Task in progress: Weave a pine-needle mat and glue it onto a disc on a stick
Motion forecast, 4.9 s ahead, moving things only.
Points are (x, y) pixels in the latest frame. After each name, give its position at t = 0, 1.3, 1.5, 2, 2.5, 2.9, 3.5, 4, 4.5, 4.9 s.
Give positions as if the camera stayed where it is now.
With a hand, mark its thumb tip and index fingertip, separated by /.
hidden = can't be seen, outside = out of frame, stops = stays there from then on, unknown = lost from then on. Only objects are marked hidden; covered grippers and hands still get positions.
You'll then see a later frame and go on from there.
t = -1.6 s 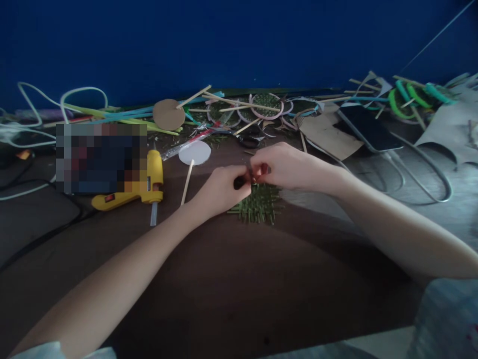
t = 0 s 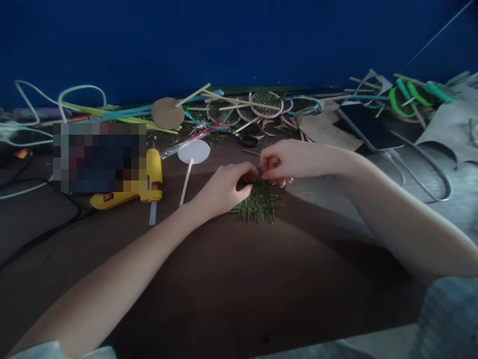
left hand: (248, 187)/(256, 181) (256, 186)/(252, 176) (257, 180)/(252, 176) (255, 178)/(252, 181) (252, 177)/(252, 180) (252, 177)/(253, 180) (253, 186)/(261, 183) (248, 184)/(258, 175) (251, 185)/(260, 180) (263, 186)/(263, 181)
right hand: (263, 181)/(267, 178) (257, 175)/(255, 172) (256, 175)/(255, 177) (269, 185)/(261, 176) (268, 185)/(262, 178) (267, 179)/(265, 178) (268, 167)/(268, 169) (270, 183)/(276, 182) (271, 182)/(274, 179) (257, 181)/(255, 167)

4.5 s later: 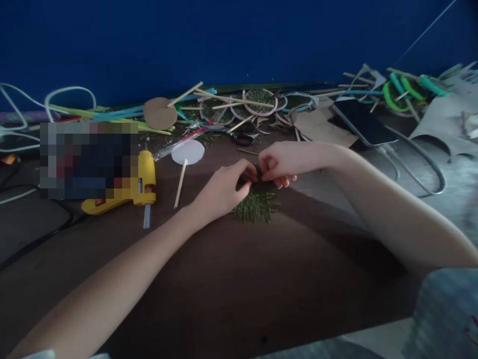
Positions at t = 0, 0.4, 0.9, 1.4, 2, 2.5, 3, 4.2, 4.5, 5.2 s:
left hand: (247, 185)/(256, 179) (259, 185)/(258, 180) (251, 182)/(253, 184) (251, 182)/(255, 184) (251, 183)/(255, 185) (250, 184)/(253, 186) (251, 184)/(254, 186) (252, 188)/(256, 189) (253, 188)/(258, 188) (252, 185)/(254, 187)
right hand: (266, 181)/(270, 178) (252, 180)/(250, 167) (272, 181)/(266, 179) (269, 183)/(263, 177) (262, 183)/(265, 177) (261, 179)/(266, 176) (262, 180)/(266, 176) (267, 203)/(266, 181) (266, 202)/(268, 181) (265, 196)/(265, 176)

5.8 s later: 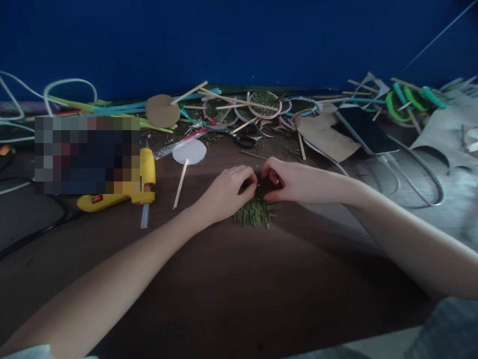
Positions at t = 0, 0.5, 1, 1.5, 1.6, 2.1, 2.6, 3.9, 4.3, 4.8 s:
left hand: (253, 186)/(255, 189) (254, 187)/(255, 189) (256, 190)/(259, 188) (251, 188)/(260, 186) (252, 188)/(261, 186) (252, 189)/(261, 185) (252, 189)/(260, 184) (252, 187)/(261, 185) (255, 193)/(258, 186) (253, 197)/(260, 200)
right hand: (265, 198)/(264, 180) (266, 192)/(267, 182) (272, 185)/(269, 182) (275, 184)/(271, 179) (272, 184)/(271, 179) (269, 183)/(268, 178) (265, 172)/(267, 174) (266, 167)/(268, 171) (268, 183)/(270, 181) (265, 178)/(267, 176)

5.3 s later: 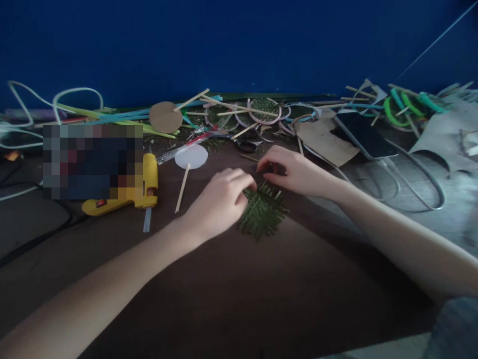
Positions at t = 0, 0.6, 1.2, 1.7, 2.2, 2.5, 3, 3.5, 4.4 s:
woven green pine-needle mat: (261, 210) (246, 198) (242, 192) stops
left hand: (239, 192)/(253, 193) (241, 191)/(238, 176) (234, 190)/(231, 179) (234, 190)/(231, 180) (235, 189)/(231, 180) (235, 188)/(232, 179) (235, 190)/(232, 182) stops
right hand: (267, 175)/(260, 173) (252, 197)/(260, 188) (252, 185)/(250, 174) (252, 185)/(250, 176) (252, 185)/(251, 177) (257, 182)/(254, 178) stops

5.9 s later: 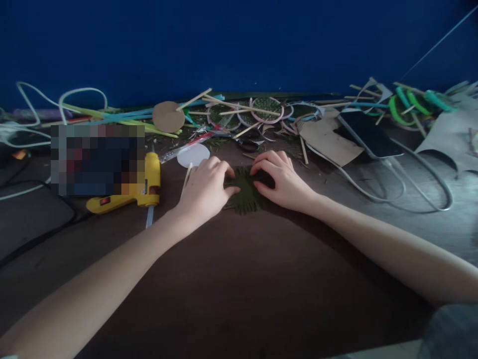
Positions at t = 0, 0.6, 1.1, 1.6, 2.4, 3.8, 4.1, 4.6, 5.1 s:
right hand: (259, 183)/(253, 178) (259, 182)/(254, 178) (258, 182)/(254, 178) (258, 182)/(254, 178) (258, 182)/(254, 178) (259, 182)/(250, 173) (259, 183)/(247, 173) stops

